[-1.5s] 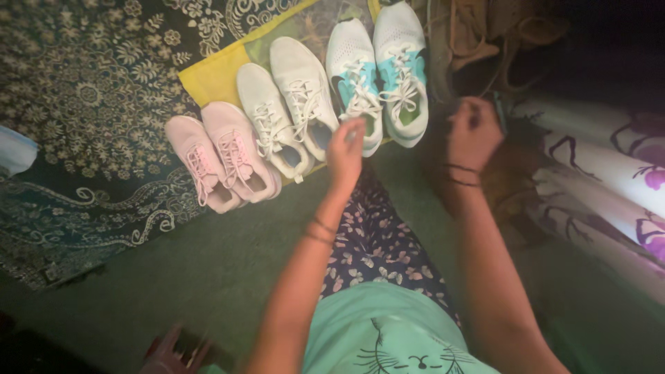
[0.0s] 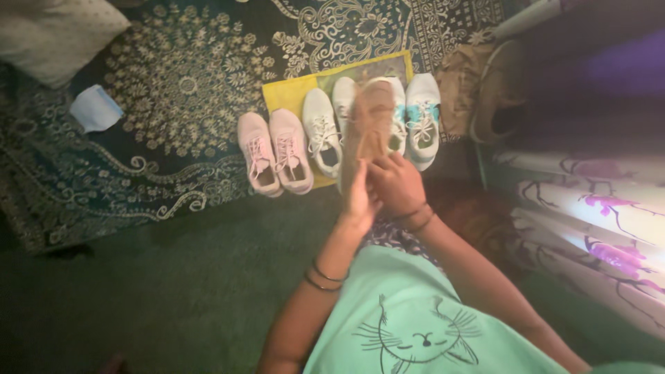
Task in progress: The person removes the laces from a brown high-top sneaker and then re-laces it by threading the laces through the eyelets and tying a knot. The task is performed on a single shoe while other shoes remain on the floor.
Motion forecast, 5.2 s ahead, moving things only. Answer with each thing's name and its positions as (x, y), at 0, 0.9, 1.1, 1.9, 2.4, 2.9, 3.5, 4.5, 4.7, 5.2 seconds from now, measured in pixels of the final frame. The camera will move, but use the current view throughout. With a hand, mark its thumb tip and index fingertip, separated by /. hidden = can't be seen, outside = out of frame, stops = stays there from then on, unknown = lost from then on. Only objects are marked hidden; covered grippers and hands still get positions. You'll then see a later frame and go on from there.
brown high-top sneaker: (371, 130) (330, 138) (313, 145) (270, 162) (285, 148) (273, 159) (278, 156) (284, 160) (281, 157) (291, 144)
brown shoelace: (483, 96) (483, 96) (337, 104) (364, 72) (340, 119) (365, 113) (383, 117) (386, 117) stops
left hand: (361, 166)/(381, 169) (314, 185)/(314, 166) (306, 187)/(304, 169) (278, 194)/(274, 186) (289, 194)/(286, 183) (299, 206)/(291, 175) (296, 192)/(308, 167) (297, 200)/(309, 173) (238, 218)/(269, 176) (262, 195)/(281, 165)
right hand: (377, 189)/(370, 171) (372, 128)/(372, 118) (343, 139)/(339, 126) (439, 84)/(433, 75) (304, 164)/(306, 161) (297, 168)/(302, 163) (309, 156)/(295, 150) (312, 158)/(296, 152) (315, 158)/(297, 155) (313, 152)/(303, 146)

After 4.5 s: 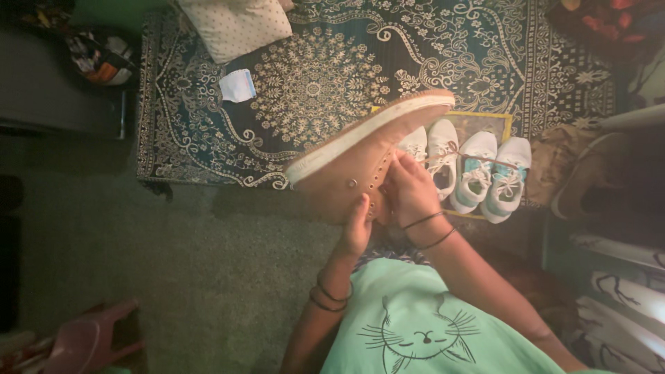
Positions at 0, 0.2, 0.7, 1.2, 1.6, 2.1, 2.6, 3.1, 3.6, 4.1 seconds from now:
brown high-top sneaker: (364, 156) (366, 151) (373, 144) (378, 138) (404, 133) (410, 131) (407, 123) (408, 121) (408, 129) (408, 135)
brown shoelace: (442, 158) (441, 157) (442, 155) (445, 151) (454, 147) (453, 146) (453, 142) (456, 138) (456, 145) (455, 146)
left hand: (363, 194)/(376, 176) (316, 191)/(349, 166) (338, 181)/(357, 162) (342, 178)/(360, 159) (360, 186)/(354, 197) (410, 176)/(373, 120) (402, 165)/(372, 126) (403, 165)/(372, 127) (405, 169)/(374, 126) (408, 170)/(375, 126)
right hand: (391, 156)/(378, 150) (393, 157)/(378, 152) (389, 154)/(382, 149) (390, 155)/(382, 148) (411, 151)/(406, 145) (407, 159)/(408, 156) (409, 151)/(411, 146) (411, 153)/(413, 146) (406, 160)/(411, 153) (406, 165)/(406, 156)

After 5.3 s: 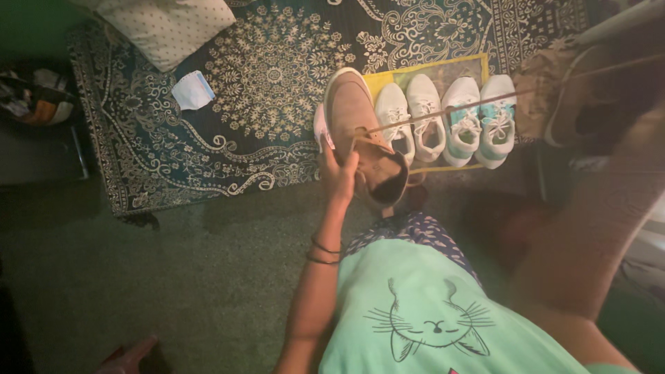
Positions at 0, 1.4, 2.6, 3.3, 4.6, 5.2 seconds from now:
brown high-top sneaker: (362, 133) (345, 98) (352, 115) (359, 112) (355, 123) (348, 130)
brown shoelace: (447, 110) (359, 130) (393, 110) (398, 121) (461, 121) (471, 142)
left hand: (355, 153)/(323, 130) (370, 145)/(297, 122) (385, 153)/(318, 138) (378, 148)/(320, 130) (385, 163)/(326, 139) (379, 174)/(322, 148)
right hand: (530, 121)/(536, 118) (348, 139)/(333, 120) (376, 126)/(375, 126) (378, 131)/(376, 128) (391, 143)/(380, 142) (389, 149)/(385, 131)

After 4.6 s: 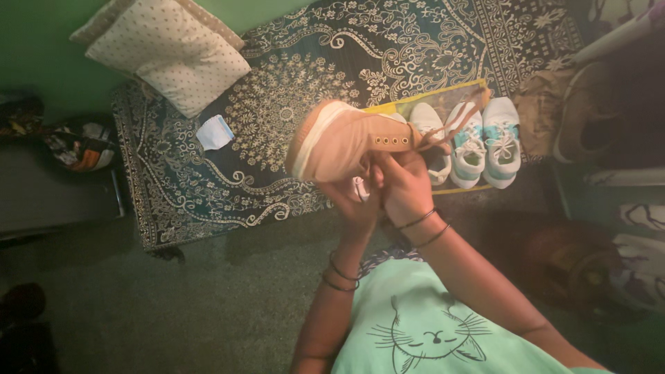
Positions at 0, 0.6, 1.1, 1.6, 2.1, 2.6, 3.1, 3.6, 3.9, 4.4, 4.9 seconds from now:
brown high-top sneaker: (348, 140) (343, 148) (323, 142) (351, 137) (335, 117) (346, 120) (348, 122) (355, 122) (367, 118) (346, 91) (290, 74)
brown shoelace: (445, 130) (456, 148) (395, 140) (390, 134) (387, 128) (396, 138) (383, 131) (391, 127) (388, 136) (396, 116) (393, 109)
left hand: (380, 175)/(323, 157) (377, 186)/(322, 166) (354, 168)/(291, 163) (372, 167)/(321, 148) (349, 147)/(309, 136) (362, 155)/(313, 139) (363, 156)/(316, 139) (364, 152)/(326, 137) (378, 155)/(334, 126) (358, 130)/(303, 107) (314, 110)/(258, 100)
right hand: (383, 156)/(373, 156) (381, 161)/(376, 145) (383, 169)/(378, 156) (407, 128)/(409, 117) (588, 88)/(584, 69) (411, 139)/(411, 138) (431, 111)/(434, 105) (469, 116)/(476, 89) (387, 144)/(401, 102) (436, 126)/(431, 130) (495, 132)/(490, 140)

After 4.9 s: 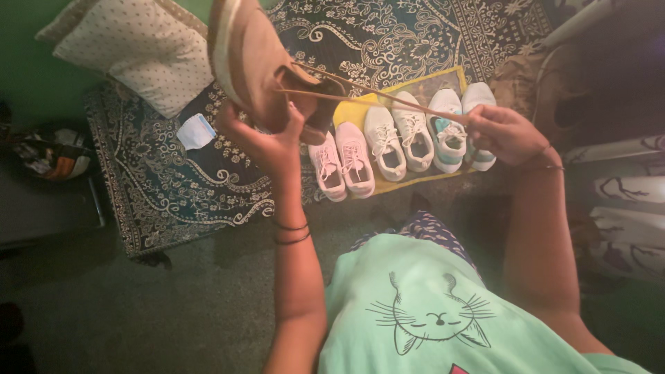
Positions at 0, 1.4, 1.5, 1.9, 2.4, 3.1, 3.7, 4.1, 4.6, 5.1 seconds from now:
brown high-top sneaker: (265, 68) (288, 70) (297, 69) (357, 66) (402, 60) (370, 70) (327, 80) (316, 72) (319, 66) (331, 58)
brown shoelace: (374, 101) (338, 117) (333, 119) (356, 99) (382, 91) (378, 115) (377, 154) (407, 94) (348, 74) (343, 73)
left hand: (293, 104)/(234, 96) (310, 113)/(251, 89) (319, 114)/(261, 86) (343, 103)/(288, 76) (356, 136)/(354, 123) (342, 113)/(348, 106) (310, 107)/(321, 97) (300, 104)/(307, 94) (301, 103)/(304, 93) (317, 113)/(323, 97)
right hand: (475, 119)/(471, 127) (413, 130)/(414, 97) (382, 126)/(390, 75) (381, 119)/(384, 111) (391, 115)/(393, 112) (376, 142)/(379, 116) (428, 175)/(420, 178) (528, 132)/(511, 139) (533, 107)/(517, 112) (380, 74)/(384, 65)

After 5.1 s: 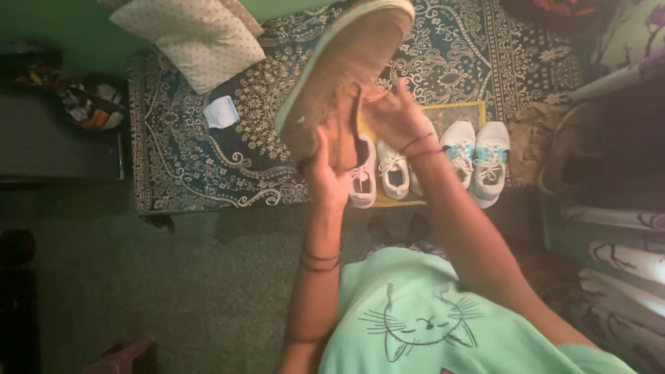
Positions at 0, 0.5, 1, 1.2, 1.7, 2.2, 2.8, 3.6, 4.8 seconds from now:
brown high-top sneaker: (341, 85) (255, 125) (320, 118) (307, 120) (308, 124) (308, 126) (312, 129) (309, 130) (304, 144)
brown shoelace: (355, 99) (342, 125) (339, 135) (329, 135) (335, 154) (343, 154) (333, 163) (342, 156) (336, 153)
left hand: (316, 132)/(327, 118) (245, 171)/(250, 154) (299, 180)/(311, 151) (257, 181)/(285, 145) (285, 184)/(298, 154) (295, 185)/(303, 158) (283, 190)/(293, 159) (295, 194)/(295, 162) (314, 192)/(310, 169)
right hand: (389, 108)/(395, 100) (476, 72)/(470, 76) (352, 138)/(341, 134) (340, 139)/(335, 127) (332, 138)/(332, 133) (334, 142)/(329, 130) (330, 149)/(326, 146) (338, 150)/(337, 134) (335, 146)/(336, 126)

